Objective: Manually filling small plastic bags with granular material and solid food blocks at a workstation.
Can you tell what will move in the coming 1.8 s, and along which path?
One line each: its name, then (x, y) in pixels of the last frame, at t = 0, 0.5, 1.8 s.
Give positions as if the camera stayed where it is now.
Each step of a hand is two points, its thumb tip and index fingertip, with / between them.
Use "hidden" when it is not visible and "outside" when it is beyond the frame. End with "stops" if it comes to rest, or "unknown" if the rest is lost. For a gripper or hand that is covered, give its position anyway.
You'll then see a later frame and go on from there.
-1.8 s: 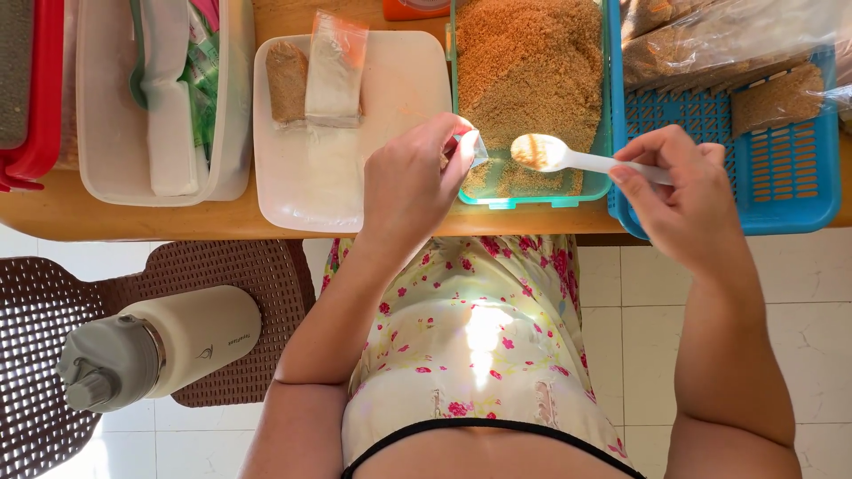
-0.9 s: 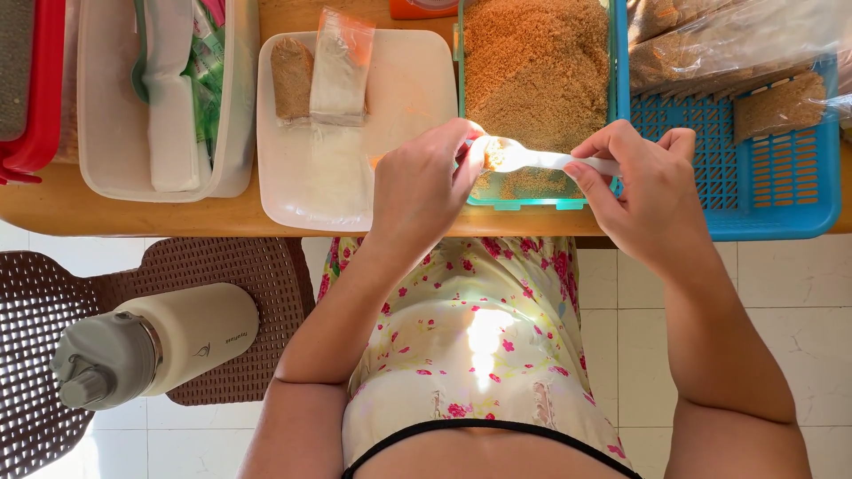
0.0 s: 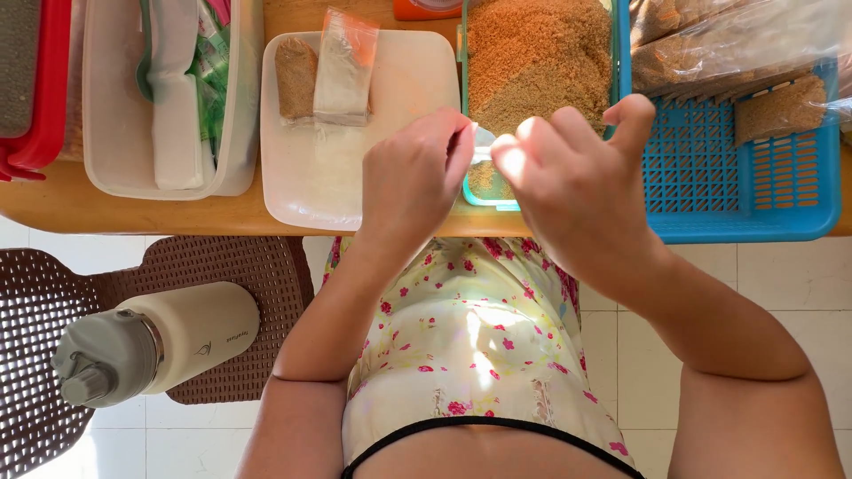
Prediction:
white plastic spoon: (495, 144) (526, 135) (577, 171)
small clear plastic bag of brown sugar: (478, 144) (457, 141) (401, 145)
left hand: (465, 131)/(454, 153) (450, 116)/(443, 137) (369, 137)/(358, 61)
right hand: (541, 131)/(522, 172) (553, 117)/(572, 163) (409, 128)/(406, 130)

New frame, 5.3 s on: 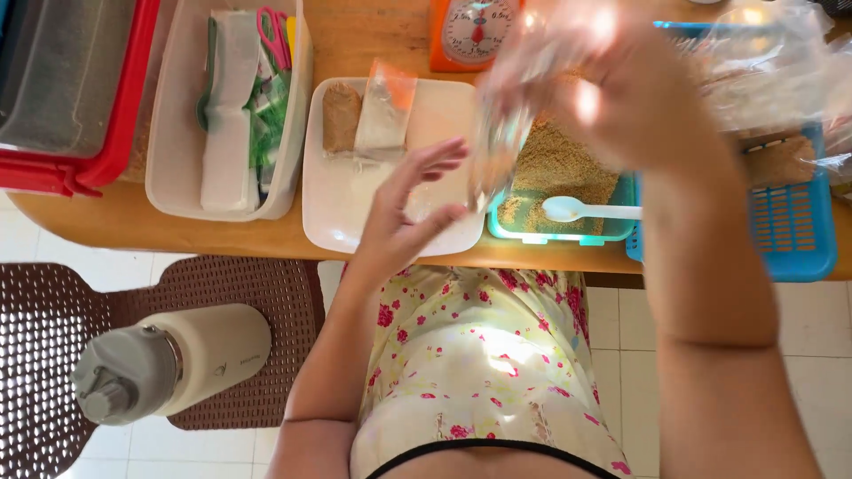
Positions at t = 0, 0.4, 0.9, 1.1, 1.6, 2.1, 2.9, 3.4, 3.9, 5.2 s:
small clear plastic bag of brown sugar: (498, 133) (451, 187) (469, 202) (473, 197) (464, 200) (436, 212) (452, 232) (469, 235) (472, 240) (467, 245)
left hand: (469, 211)/(460, 147) (476, 216)/(488, 219) (486, 235)/(499, 237) (486, 235)/(499, 237) (494, 235)/(505, 238) (424, 176)/(466, 176) (438, 179)/(496, 170) (467, 192)/(522, 183) (466, 187)/(520, 171) (458, 183)/(518, 179)
right hand: (488, 120)/(485, 123) (491, 142)/(482, 131) (510, 139)/(502, 148) (520, 154)/(515, 155) (472, 179)/(473, 171) (493, 180)/(505, 70) (463, 277)/(448, 262) (466, 277)/(461, 276) (453, 282)/(444, 284) (467, 287)/(453, 292)

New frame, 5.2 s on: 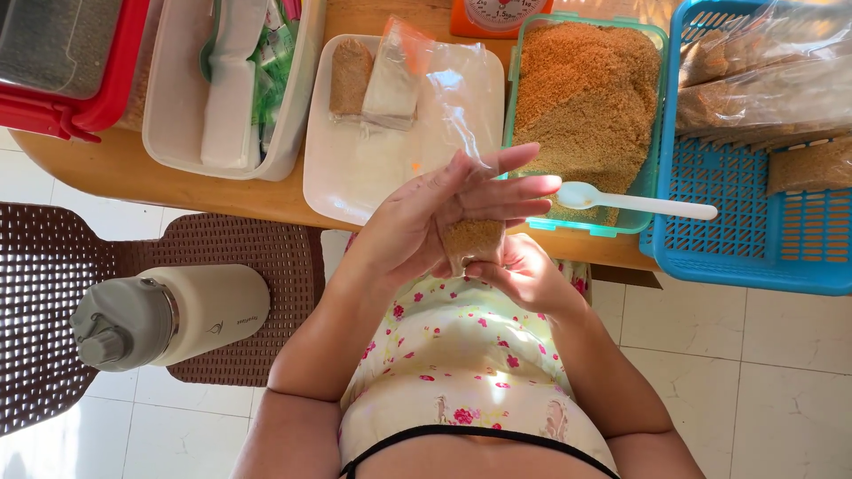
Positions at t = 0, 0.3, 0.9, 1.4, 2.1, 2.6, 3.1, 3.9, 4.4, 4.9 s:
small clear plastic bag of brown sugar: (470, 224) (489, 240) (497, 241) (497, 206) (519, 218) (450, 175) (468, 211) (471, 214) (479, 213) (479, 217)
left hand: (465, 155)/(532, 156) (496, 215)/(543, 191) (501, 199)/(552, 192) (502, 252)/(515, 248) (513, 261)/(538, 252) (455, 168)/(498, 147) (453, 146)/(511, 137) (452, 146)/(505, 126) (465, 153)/(524, 142) (464, 154)/(523, 142)
right hand: (467, 268)/(452, 272) (456, 280)/(450, 259) (461, 258)/(452, 260) (508, 179)/(478, 175) (619, 134)/(579, 112) (480, 237)/(461, 171) (463, 268)/(465, 253) (477, 249)/(456, 263) (467, 254)/(476, 267) (456, 268)/(448, 267)

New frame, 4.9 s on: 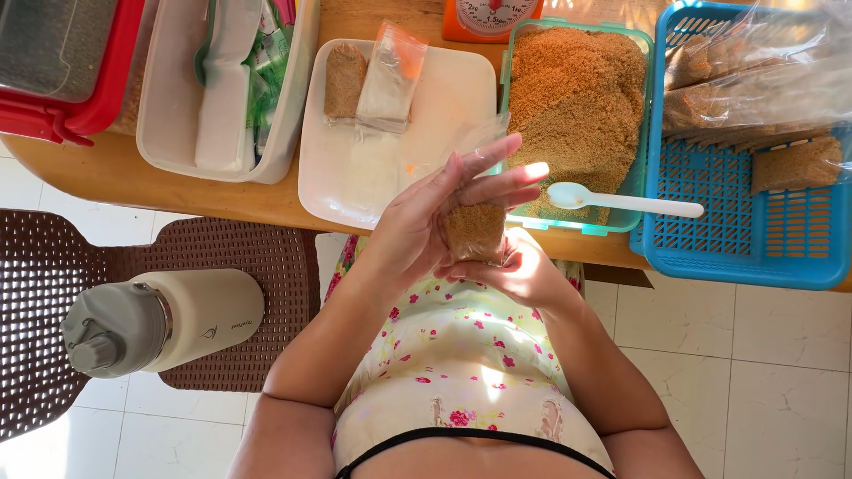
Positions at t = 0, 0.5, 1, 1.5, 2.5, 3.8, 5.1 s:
small clear plastic bag of brown sugar: (475, 217) (465, 216) (462, 219) (512, 234) (527, 158) (520, 146) (519, 153)
left hand: (460, 154)/(517, 143) (443, 147)/(505, 132) (446, 159)/(513, 150) (503, 253)/(537, 287) (456, 183)/(439, 191) (413, 118)/(419, 127) (409, 112)/(404, 133)
right hand: (452, 269)/(445, 267) (457, 269)/(450, 277) (475, 284)/(476, 262) (518, 219)/(479, 195) (627, 148)/(634, 147) (589, 168)/(598, 170) (579, 167)/(583, 175)

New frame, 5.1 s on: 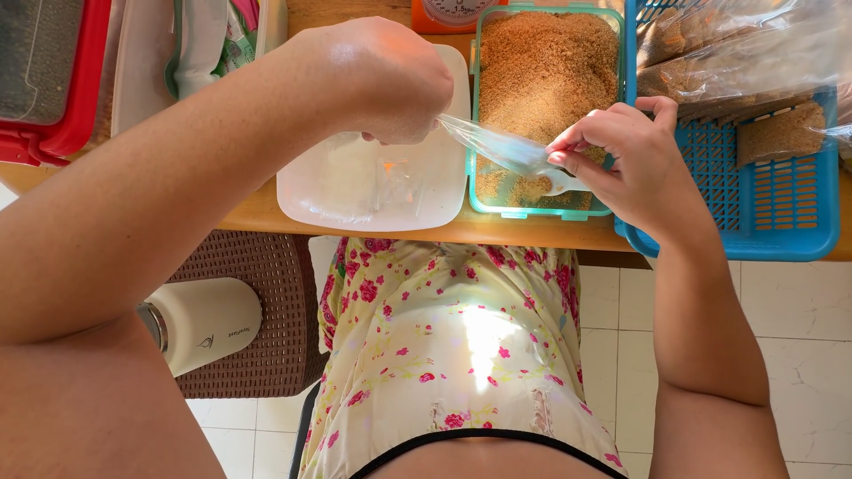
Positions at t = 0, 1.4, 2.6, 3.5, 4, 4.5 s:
small clear plastic bag of brown sugar: (493, 144) (475, 138) (432, 187) (448, 207) (442, 204) (450, 205)
left hand: (377, 111)/(376, 132) (463, 196)/(478, 195) (398, 135)/(453, 108) (409, 144)/(466, 112) (394, 139)/(451, 109) (409, 142)/(472, 118)
right hand: (556, 154)/(560, 161) (554, 89)/(569, 91) (434, 237)/(431, 209) (450, 252)/(438, 253) (458, 246)/(435, 255) (460, 260)/(451, 240)

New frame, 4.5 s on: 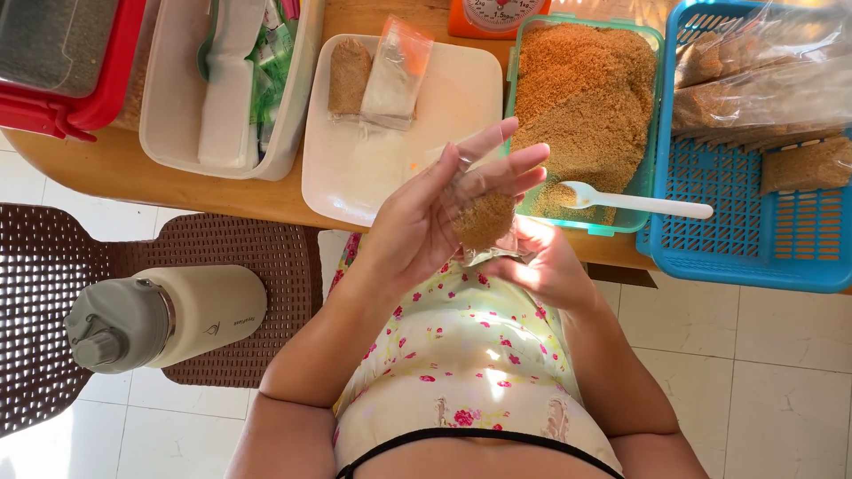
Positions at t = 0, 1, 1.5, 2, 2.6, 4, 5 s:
small clear plastic bag of brown sugar: (482, 210) (491, 225) (482, 219) (483, 223) (487, 217) (525, 173) (504, 173)
left hand: (455, 144)/(514, 125) (466, 159)/(521, 133) (468, 163)/(527, 140) (459, 147)/(515, 128) (473, 169)/(531, 143) (511, 192)/(568, 188) (500, 175)/(552, 163)
right hand: (483, 265)/(475, 245) (482, 271)/(481, 276) (464, 275)/(459, 264) (473, 265)/(467, 270) (471, 269)/(462, 248) (485, 215)/(475, 213) (473, 237)/(473, 234)

